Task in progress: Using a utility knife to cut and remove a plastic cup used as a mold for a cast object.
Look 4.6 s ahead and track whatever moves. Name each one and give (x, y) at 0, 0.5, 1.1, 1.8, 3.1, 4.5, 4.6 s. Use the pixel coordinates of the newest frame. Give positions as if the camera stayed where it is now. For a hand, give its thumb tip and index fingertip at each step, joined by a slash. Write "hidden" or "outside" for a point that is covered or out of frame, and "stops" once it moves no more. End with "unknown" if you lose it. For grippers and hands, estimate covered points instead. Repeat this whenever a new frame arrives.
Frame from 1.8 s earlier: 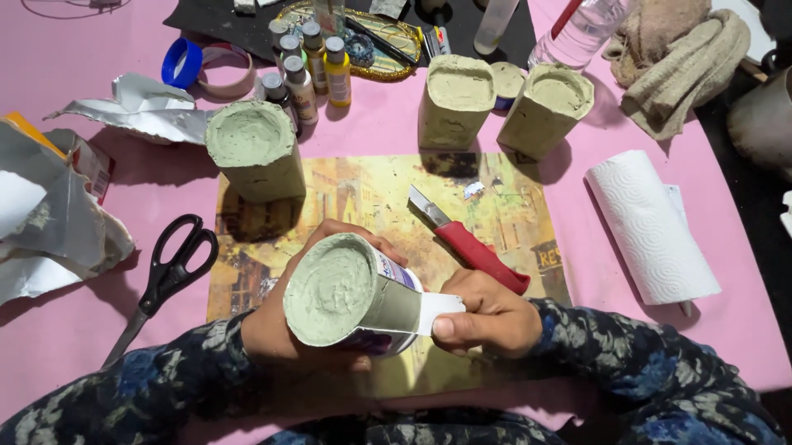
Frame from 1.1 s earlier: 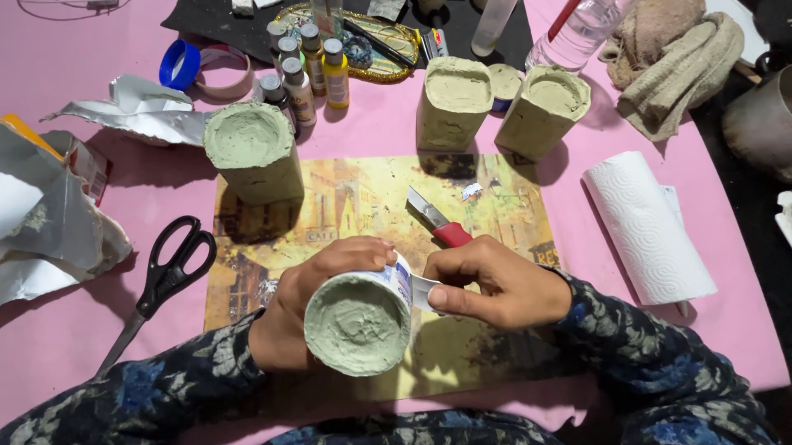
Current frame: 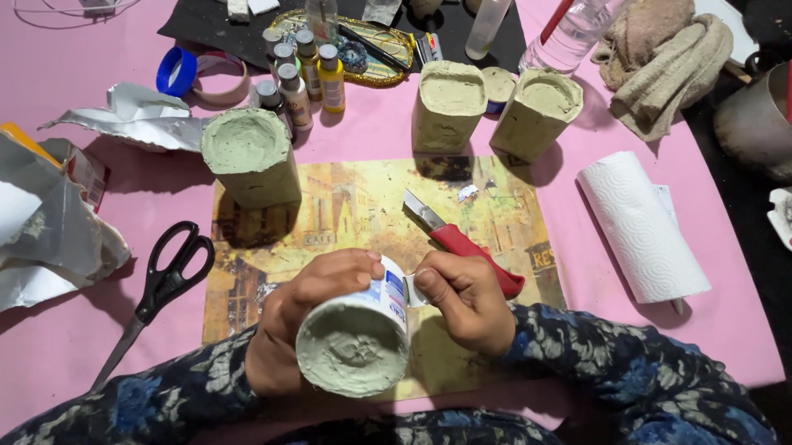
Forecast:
white and purple plastic cup with green cast inside: (356, 328) (354, 307) (341, 255) (332, 233) stops
red-handled utility knife: (462, 245) (462, 245) (449, 233) (429, 274) (413, 304) (407, 309) (407, 309)
left hand: (380, 367)/(360, 293) (389, 326)/(363, 254) (317, 263)/(349, 216) (302, 236)/(350, 211) (319, 242)/(353, 215) (323, 237)/(356, 220) (324, 237)/(357, 220)
right hand: (420, 275)/(425, 296) (424, 279)/(406, 253) (439, 246)/(473, 227) (425, 271)/(415, 269) (396, 283)/(409, 291) (385, 292)/(393, 290) (388, 291)/(396, 287)

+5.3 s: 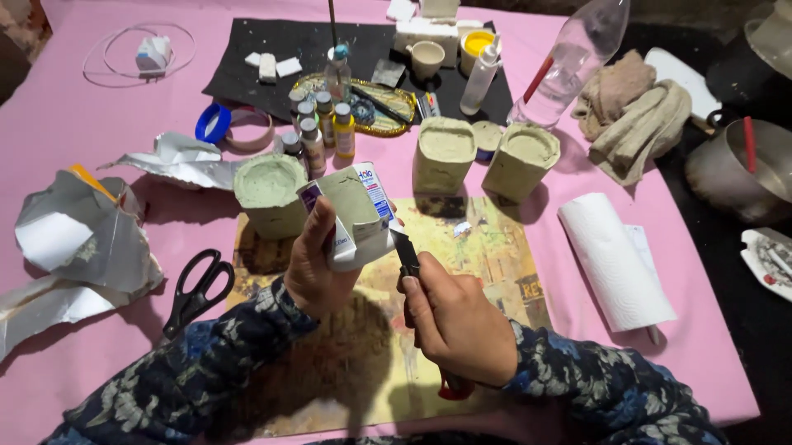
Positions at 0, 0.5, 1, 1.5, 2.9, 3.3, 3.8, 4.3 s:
white and purple plastic cup with green cast inside: (350, 216) (365, 232) (360, 231) (363, 234) (359, 231) (363, 234) (357, 221) (340, 210)
red-handled utility knife: (426, 303) (433, 307) (432, 313) (433, 312) (433, 309) (432, 314) (425, 318) (455, 298)
left hand: (318, 201)/(368, 189) (337, 218)/(374, 208) (332, 217)/(379, 207) (335, 223)/(375, 214) (336, 216)/(369, 205) (337, 217)/(373, 211) (325, 202)/(368, 192) (284, 198)/(358, 173)
right hand: (406, 285)/(411, 290) (412, 282)/(415, 288) (412, 297)/(415, 296) (416, 290)/(416, 288) (411, 287)/(413, 286) (413, 290)/(411, 288) (406, 305)/(412, 291) (443, 284)/(430, 262)

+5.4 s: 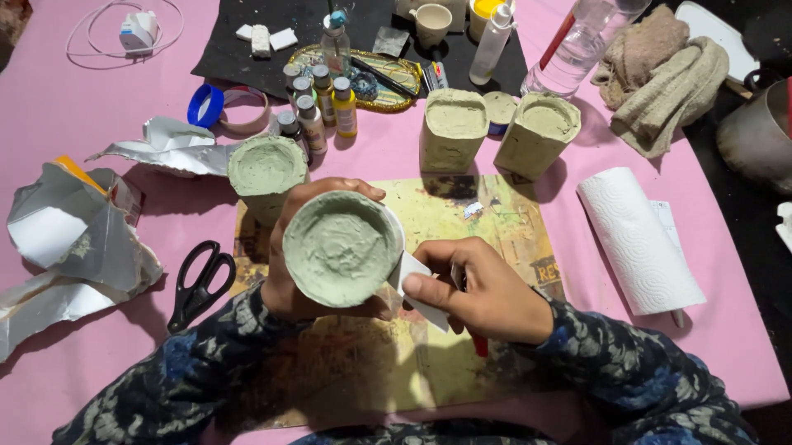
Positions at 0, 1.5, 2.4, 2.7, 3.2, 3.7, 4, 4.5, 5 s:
white and purple plastic cup with green cast inside: (345, 250) (355, 312) (375, 306) (347, 294) (365, 233) (371, 238) (368, 237) (366, 239) (359, 236)
red-handled utility knife: (470, 309) (474, 312) (505, 399) (488, 387) (471, 375) (476, 373) (455, 349) (425, 315) (415, 311)
left hand: (386, 311)/(348, 189) (393, 338)/(343, 256) (387, 384)/(386, 234) (376, 370)/(355, 230) (359, 249)/(363, 196) (370, 246)/(377, 226) (363, 239)/(376, 227) (370, 240)/(378, 230) (361, 231)/(375, 226)
right hand: (407, 281)/(411, 295) (416, 338)/(429, 298) (451, 374)/(454, 386) (450, 337)/(451, 332) (463, 269)/(449, 318) (474, 339)/(450, 312) (445, 328)/(432, 323) (409, 286)/(418, 296) (398, 290)/(404, 295)

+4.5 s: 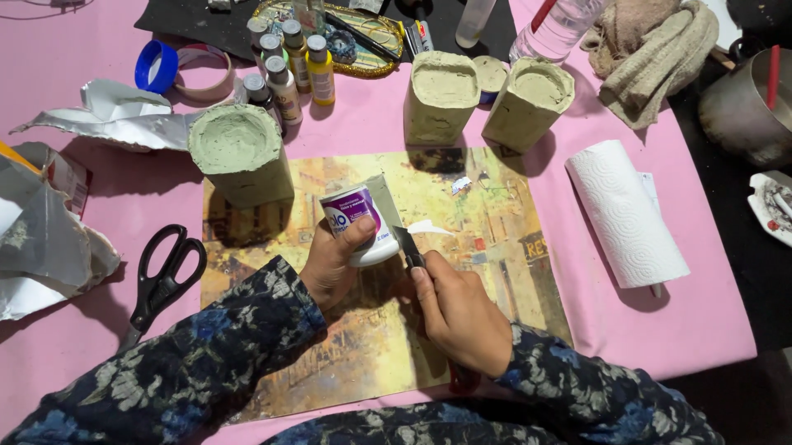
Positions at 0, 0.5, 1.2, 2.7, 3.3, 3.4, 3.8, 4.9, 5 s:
white and purple plastic cup with green cast inside: (364, 221) (357, 218) (354, 215) (358, 216) (358, 216) (356, 213) (356, 211) (355, 210) (347, 204)
red-handled utility knife: (431, 300) (416, 297) (411, 290) (413, 305) (411, 306) (410, 304) (411, 297) (413, 306) (412, 323)
left hand: (369, 223)/(374, 211) (359, 214)/(371, 207) (360, 209)/(369, 203) (363, 209)/(371, 210) (362, 208)/(373, 210) (361, 207)/(371, 207) (360, 203)/(369, 204) (358, 204)/(369, 204) (346, 193)/(367, 197)
right hand: (414, 272)/(422, 281) (401, 275)/(406, 279) (394, 262)/(402, 266) (401, 272)/(402, 280) (398, 273)/(404, 283) (396, 269)/(401, 279) (394, 259)/(400, 267) (399, 281)/(404, 285) (410, 302)/(413, 305)

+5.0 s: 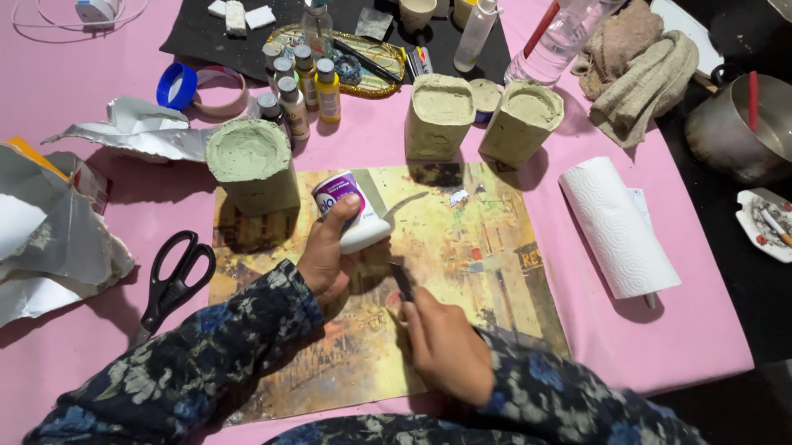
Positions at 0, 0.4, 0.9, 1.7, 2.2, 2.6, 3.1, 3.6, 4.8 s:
white and purple plastic cup with green cast inside: (351, 211) (359, 218) (368, 230) (363, 227) (349, 206) (370, 250) (381, 293) (359, 291) (357, 268)
red-handled utility knife: (415, 321) (475, 276) (504, 281) stops
left hand: (352, 201)/(370, 204) (369, 229)/(375, 204) (391, 246)/(381, 209) (372, 221)/(375, 218) (352, 199)/(358, 191) (408, 297)/(375, 200) (407, 322)/(388, 236) (393, 337)/(392, 225) (372, 338)/(391, 219)
right hand: (411, 305)/(414, 309) (462, 235)/(472, 221) (428, 266)/(423, 250) (418, 259)/(433, 259) (402, 252)/(416, 258) (420, 295)/(426, 256) (436, 297)/(426, 301) (431, 315)/(412, 312) (452, 293)/(428, 332)

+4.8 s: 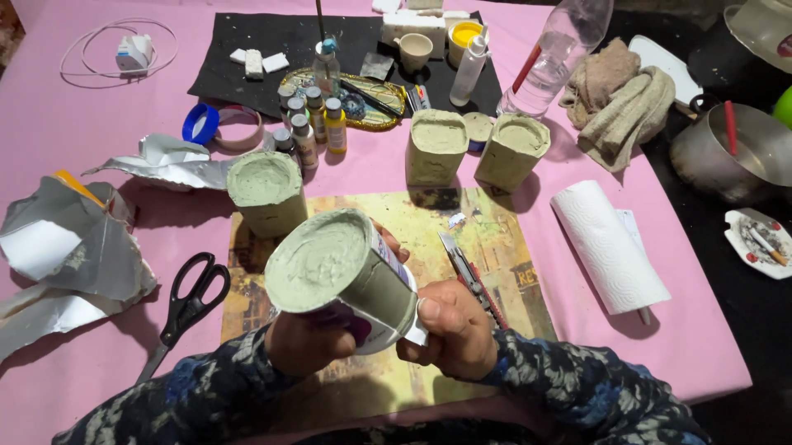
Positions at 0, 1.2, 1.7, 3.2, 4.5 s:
white and purple plastic cup with green cast inside: (343, 279) (342, 259) (334, 247) (356, 275) (358, 270)
red-handled utility knife: (478, 290) (478, 290) (463, 293) (420, 259) (425, 265)
left hand: (353, 341)/(374, 234) (357, 322)/(369, 223) (349, 297)/(366, 221) (378, 346)/(363, 225) (392, 337)/(380, 259)
right hand: (433, 303)/(412, 343) (410, 292)/(389, 308) (451, 262)/(481, 256) (406, 324)/(422, 266) (422, 315)/(426, 248)

